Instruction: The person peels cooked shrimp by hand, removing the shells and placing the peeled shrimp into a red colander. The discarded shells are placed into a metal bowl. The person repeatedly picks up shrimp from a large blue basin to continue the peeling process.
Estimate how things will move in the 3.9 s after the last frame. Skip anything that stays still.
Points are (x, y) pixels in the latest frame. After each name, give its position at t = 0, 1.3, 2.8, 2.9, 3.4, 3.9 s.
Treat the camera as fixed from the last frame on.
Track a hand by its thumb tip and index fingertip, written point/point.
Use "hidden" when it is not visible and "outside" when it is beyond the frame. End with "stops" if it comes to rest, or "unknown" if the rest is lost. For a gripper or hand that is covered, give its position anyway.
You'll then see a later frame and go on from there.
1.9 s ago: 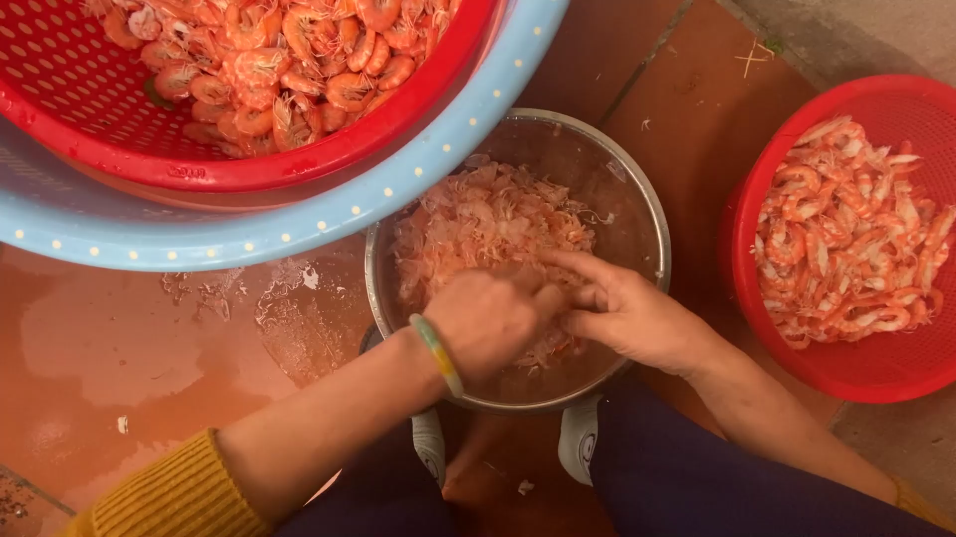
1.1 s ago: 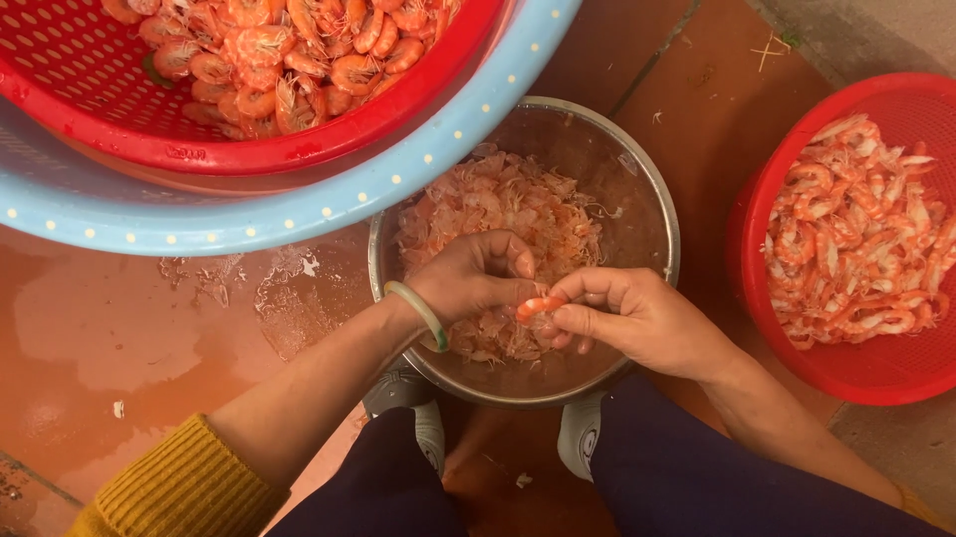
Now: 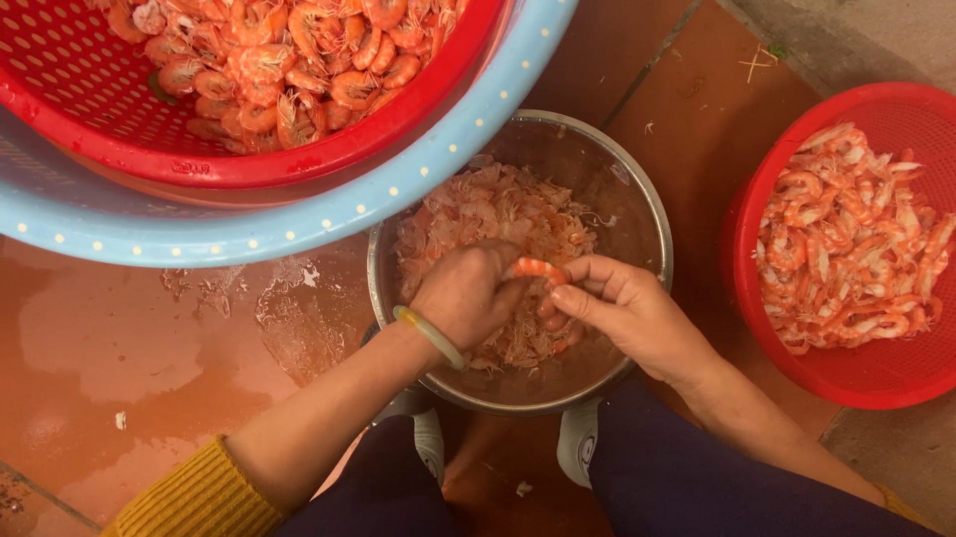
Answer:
cooked orange shrimp: (538, 270) (578, 262) hidden hidden hidden hidden
cooked orange shrimp: hidden hidden hidden hidden (536, 191) (560, 257)
left hand: (518, 285)/(527, 276) (569, 307)/(552, 325) (350, 56)/(349, 44) (366, 55)/(354, 52) (540, 242)/(557, 205) (542, 266)/(548, 244)
right hand: (555, 293)/(543, 289) (588, 261)/(569, 259) (832, 214)/(833, 191) (768, 214)/(765, 192) (592, 263)/(565, 222) (566, 278)/(559, 268)

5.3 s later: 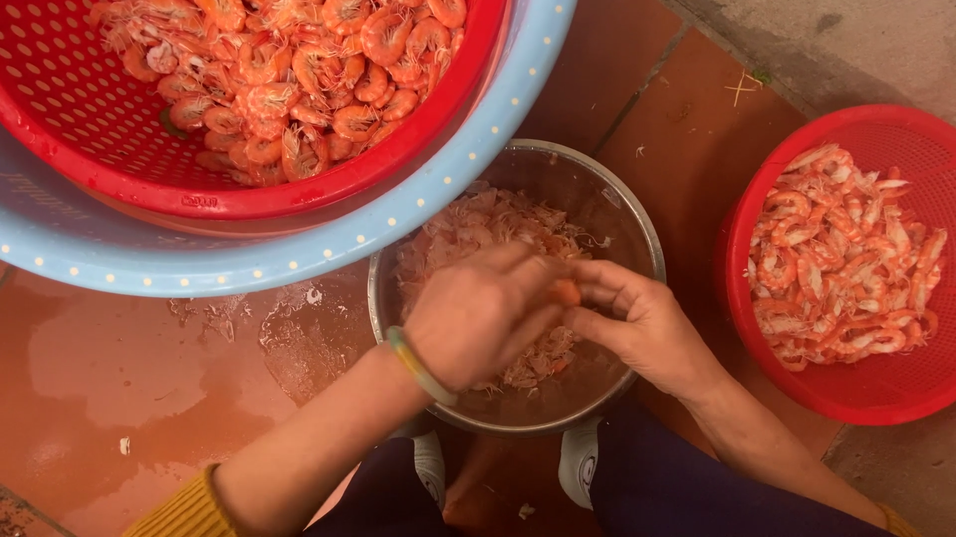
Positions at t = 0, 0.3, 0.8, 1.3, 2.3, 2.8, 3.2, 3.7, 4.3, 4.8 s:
cooked orange shrimp: (563, 292) (562, 303) (539, 350) (535, 344) (528, 333) (550, 306) (545, 334) (559, 293) (534, 291) (524, 280)
left hand: (551, 303)/(558, 280) (543, 299)/(545, 299) (509, 303)/(517, 298) (544, 317)/(540, 320) (530, 328)/(535, 327) (534, 309)/(539, 297) (529, 314)/(537, 301) (540, 305)/(554, 292) (545, 304)/(537, 300) (535, 298)/(536, 288)
right hand: (565, 325)/(552, 272) (555, 333)/(541, 289) (554, 344)/(536, 319) (564, 336)/(542, 276) (547, 333)/(532, 335) (554, 321)/(543, 317) (556, 322)/(539, 321) (575, 288)/(561, 279) (557, 312)/(555, 280) (553, 312)/(555, 264)

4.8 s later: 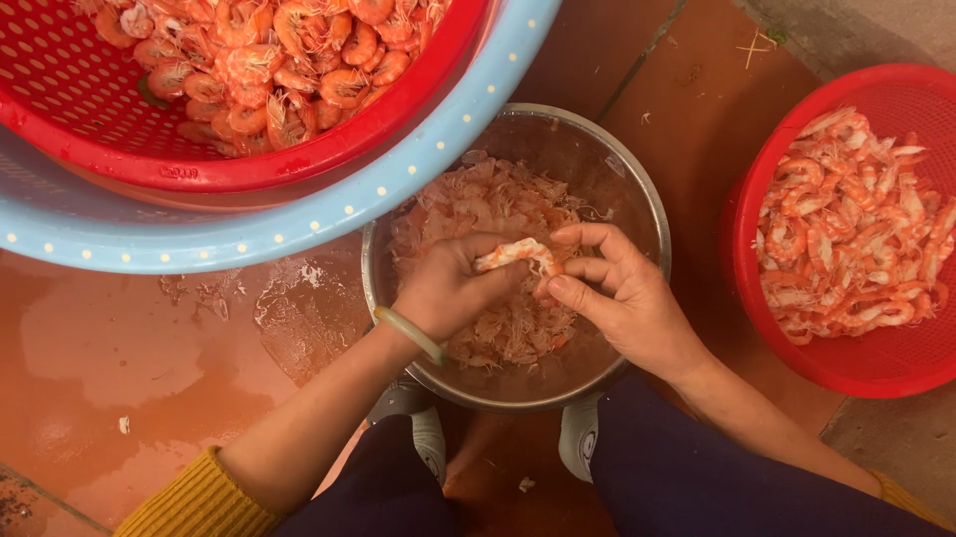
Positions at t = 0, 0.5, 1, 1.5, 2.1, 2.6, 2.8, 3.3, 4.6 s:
cooked orange shrimp: (521, 254) (524, 266) (526, 277) (549, 268) (587, 280) (564, 271) (583, 267) (565, 258) (559, 259)
left hand: (533, 273)/(534, 262) (514, 267)/(522, 256) (526, 289)/(536, 273) (542, 295)/(543, 297) (482, 263)/(494, 256) (554, 277)/(550, 273) (571, 297)/(571, 301) (524, 260)/(536, 251) (552, 273)/(548, 271)
right hand: (552, 286)/(553, 237) (556, 300)/(549, 246) (545, 296)/(544, 254) (544, 291)/(535, 267) (593, 266)/(567, 255) (571, 269)/(565, 254) (581, 262)/(574, 246) (575, 277)/(566, 243) (573, 264)/(560, 251)

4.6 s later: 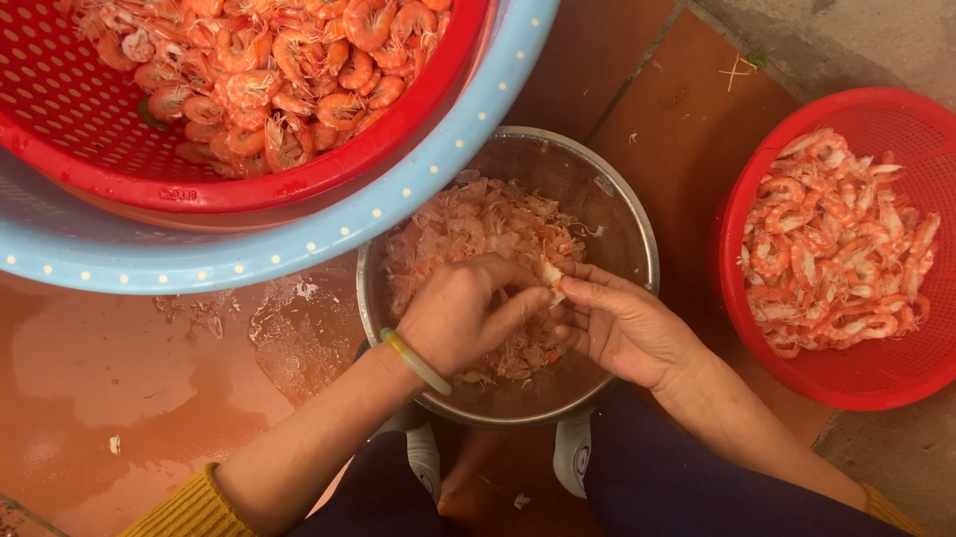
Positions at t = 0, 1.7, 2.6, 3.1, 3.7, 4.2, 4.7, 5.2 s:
cooked orange shrimp: hidden hidden (538, 286) (532, 294) (554, 298) (523, 330) (567, 335) (567, 335)
left hand: (544, 292)/(540, 290) (357, 52)/(381, 66) (529, 297)/(567, 260) (535, 302)/(539, 285) (519, 294)/(518, 283) (529, 327)/(529, 314) (528, 344)/(525, 334) (517, 340)/(522, 335)

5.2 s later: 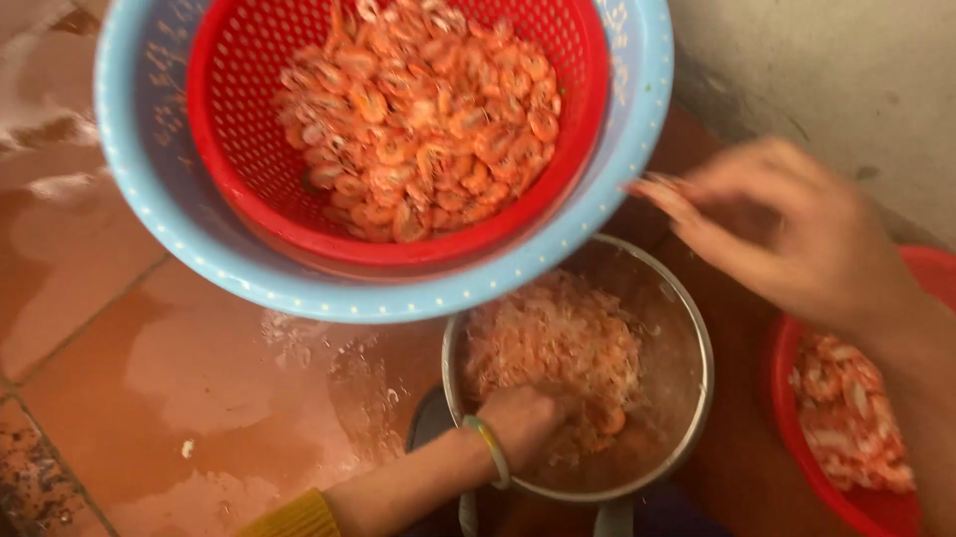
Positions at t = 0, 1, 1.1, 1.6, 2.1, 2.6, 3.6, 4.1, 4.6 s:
cooked orange shrimp: (609, 419) hidden hidden (617, 398) (610, 386) (597, 362) (582, 379) (592, 379) (588, 385)
pale shrimp piece: (657, 191) (452, 196) stops
left hand: (573, 409)/(575, 406) (577, 396)/(583, 384) (580, 395)/(580, 392) (569, 385)/(558, 383) (596, 391)/(605, 376) (583, 372)/(582, 354) (550, 369)/(551, 368) (588, 366)/(582, 367) (560, 360)/(562, 354)
right hand: (697, 242)/(696, 197) (611, 405)/(613, 390) (615, 408)/(615, 390) (621, 407)/(627, 392) (626, 378)/(608, 358) (601, 375)/(590, 349) (593, 395)/(574, 365) (600, 399)/(582, 349) (597, 391)/(578, 362)

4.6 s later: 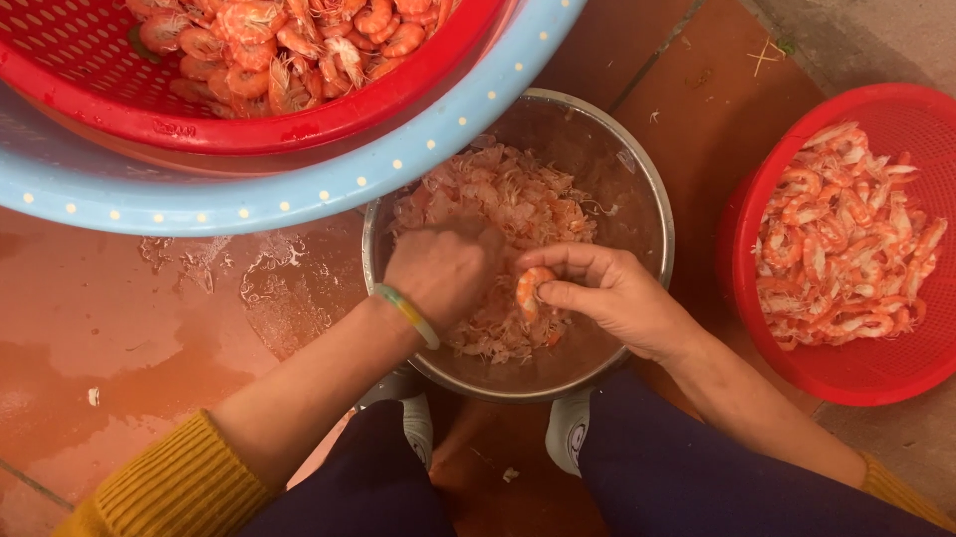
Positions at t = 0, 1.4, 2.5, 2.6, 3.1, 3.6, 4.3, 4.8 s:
cooked orange shrimp: (530, 288) (523, 231) (543, 260) (543, 259) (576, 256) hidden hidden hidden
cooked orange shrimp: hidden hidden hidden hidden hidden hidden (575, 161) (550, 236)
left hand: (497, 262)/(501, 255) (539, 253)/(537, 237) (531, 276)/(534, 282) (532, 276)/(532, 281) (571, 296)/(565, 308) outside (551, 180)/(543, 165) (535, 246)/(528, 228)
right hand: (540, 294)/(518, 263) (548, 260)/(535, 254) (552, 248)/(533, 240) (553, 253)/(530, 244) (595, 224)/(587, 217) unknown

